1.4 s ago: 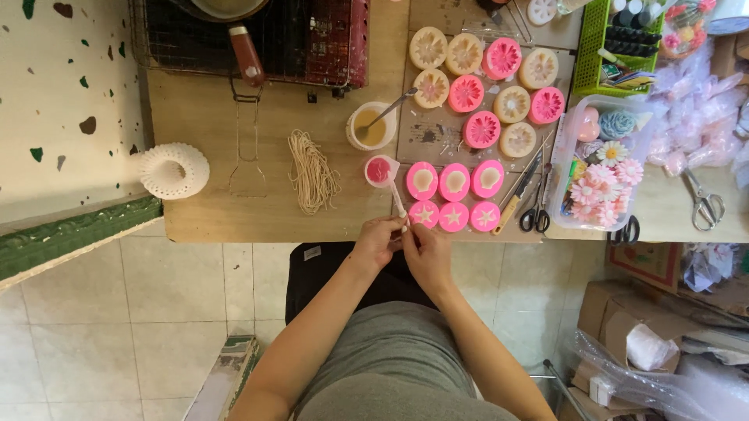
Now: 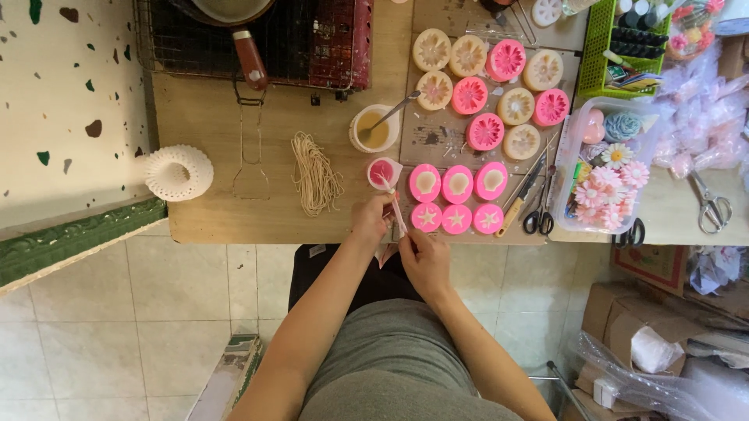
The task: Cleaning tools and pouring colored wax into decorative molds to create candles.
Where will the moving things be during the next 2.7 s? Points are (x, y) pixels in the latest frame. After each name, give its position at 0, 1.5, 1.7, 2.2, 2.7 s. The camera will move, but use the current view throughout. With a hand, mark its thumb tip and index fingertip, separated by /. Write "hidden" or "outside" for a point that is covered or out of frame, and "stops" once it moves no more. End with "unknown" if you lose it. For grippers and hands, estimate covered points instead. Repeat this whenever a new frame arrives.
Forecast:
pale pink plastic stirring stick: (397, 210) (407, 221) (422, 224) (507, 241) (528, 208)
left hand: (392, 193)/(391, 191) (382, 184)/(382, 186) (383, 182)/(382, 187) (378, 192)/(385, 191) (384, 195)/(361, 173)
right hand: (404, 235)/(406, 240) (423, 249)/(426, 255) (439, 254)/(440, 261) (511, 259)/(505, 266) (524, 232)/(530, 229)

